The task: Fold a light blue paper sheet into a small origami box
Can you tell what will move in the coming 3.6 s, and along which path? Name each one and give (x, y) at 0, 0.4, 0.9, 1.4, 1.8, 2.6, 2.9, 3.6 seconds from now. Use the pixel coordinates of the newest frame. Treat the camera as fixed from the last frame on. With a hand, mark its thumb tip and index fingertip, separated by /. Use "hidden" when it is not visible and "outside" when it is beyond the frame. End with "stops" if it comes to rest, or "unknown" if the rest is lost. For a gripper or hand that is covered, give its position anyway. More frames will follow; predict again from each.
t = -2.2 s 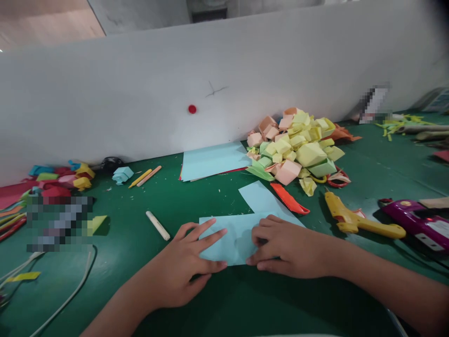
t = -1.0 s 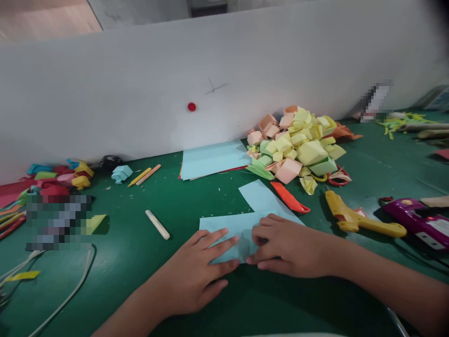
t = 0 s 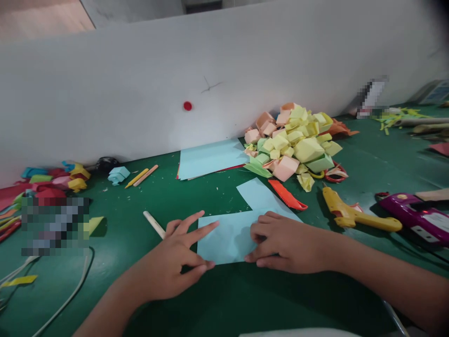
left hand: (204, 264)/(206, 277) (210, 280)/(235, 263) (220, 273)/(243, 260) (221, 273)/(242, 260) (221, 272)/(241, 259) (222, 278)/(241, 260) (214, 261)/(227, 231) (213, 253)/(210, 210)
right hand: (259, 265)/(250, 266) (259, 266)/(249, 265) (259, 265)/(252, 264) (280, 259)/(292, 266) (286, 250)/(295, 259) (281, 245)/(299, 253) (263, 222)/(251, 204) (263, 220)/(251, 203)

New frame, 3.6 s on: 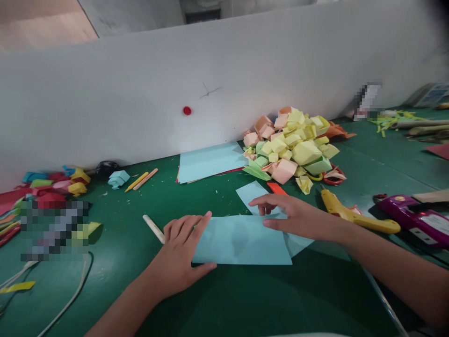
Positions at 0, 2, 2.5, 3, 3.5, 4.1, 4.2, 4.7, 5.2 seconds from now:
light blue square paper sheet: (241, 240) hidden (252, 251) (250, 244) (254, 256) (235, 249) (235, 249) (240, 248) (239, 230)

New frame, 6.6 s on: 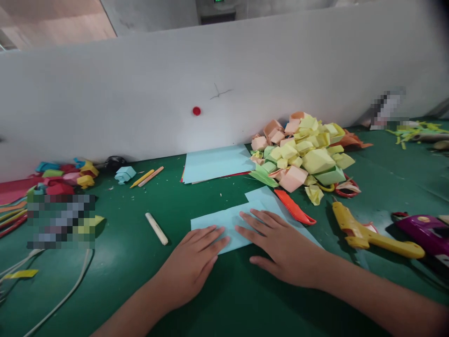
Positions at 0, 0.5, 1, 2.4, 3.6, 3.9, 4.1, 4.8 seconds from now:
left hand: (213, 256)/(231, 241) (218, 264)/(230, 240) (221, 270)/(235, 241) (226, 280)/(236, 244) (231, 286)/(237, 247) stops
right hand: (252, 257)/(236, 230) (251, 257)/(236, 231) (250, 255)/(236, 229) (252, 252)/(237, 230) (256, 266)/(237, 248) (255, 263)/(237, 249) (255, 262)/(237, 248) (256, 258)/(239, 248)

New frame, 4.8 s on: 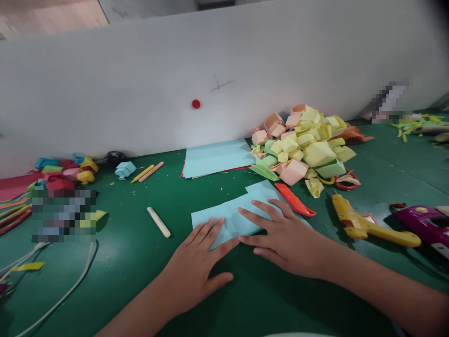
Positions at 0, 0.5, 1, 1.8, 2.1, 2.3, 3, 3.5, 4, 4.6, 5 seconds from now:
right hand: (256, 248)/(240, 239) (257, 250)/(239, 239) (257, 250)/(240, 240) (259, 249)/(241, 239) (260, 246)/(243, 238) (260, 244)/(247, 238) (269, 236)/(258, 237) (276, 232)/(268, 234) (284, 222)/(296, 233) (268, 243)/(250, 231) (269, 242)/(249, 237)

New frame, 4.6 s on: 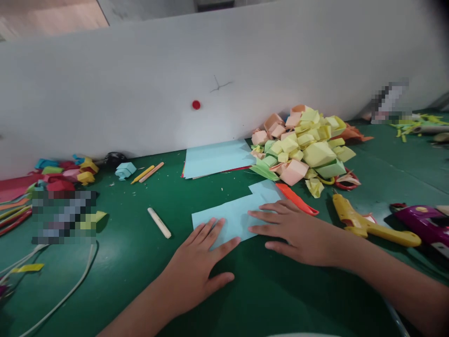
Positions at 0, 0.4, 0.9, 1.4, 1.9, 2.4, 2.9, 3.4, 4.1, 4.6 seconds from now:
light blue square paper sheet: (234, 220) (234, 222) (231, 226) (231, 227) (229, 226) (233, 219) (238, 226) (236, 229) (229, 254) (224, 254)
right hand: (269, 244)/(251, 232) (270, 242)/(250, 238) (273, 242)/(250, 240) (273, 240)/(250, 239) (272, 242)/(249, 239) (266, 223)/(261, 194) (267, 217)/(260, 192) (287, 258)/(279, 260) (281, 316)/(266, 331) (278, 302)/(270, 327)

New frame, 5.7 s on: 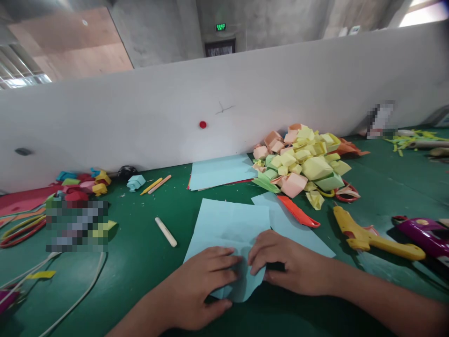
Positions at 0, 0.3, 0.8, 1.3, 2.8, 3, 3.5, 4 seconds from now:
light blue square paper sheet: (230, 243) (236, 236) (237, 233) stops
left hand: (228, 304)/(242, 283) (228, 281)/(240, 272) (227, 274)/(229, 281) (229, 270)/(244, 259) (231, 271)/(245, 264) (231, 272)/(246, 265) (230, 275)/(242, 273) (223, 275)/(236, 279)
right hand: (264, 278)/(252, 279) (271, 287)/(261, 282) (263, 270)/(269, 266) (258, 244)/(259, 243) (256, 247)/(242, 239) stops

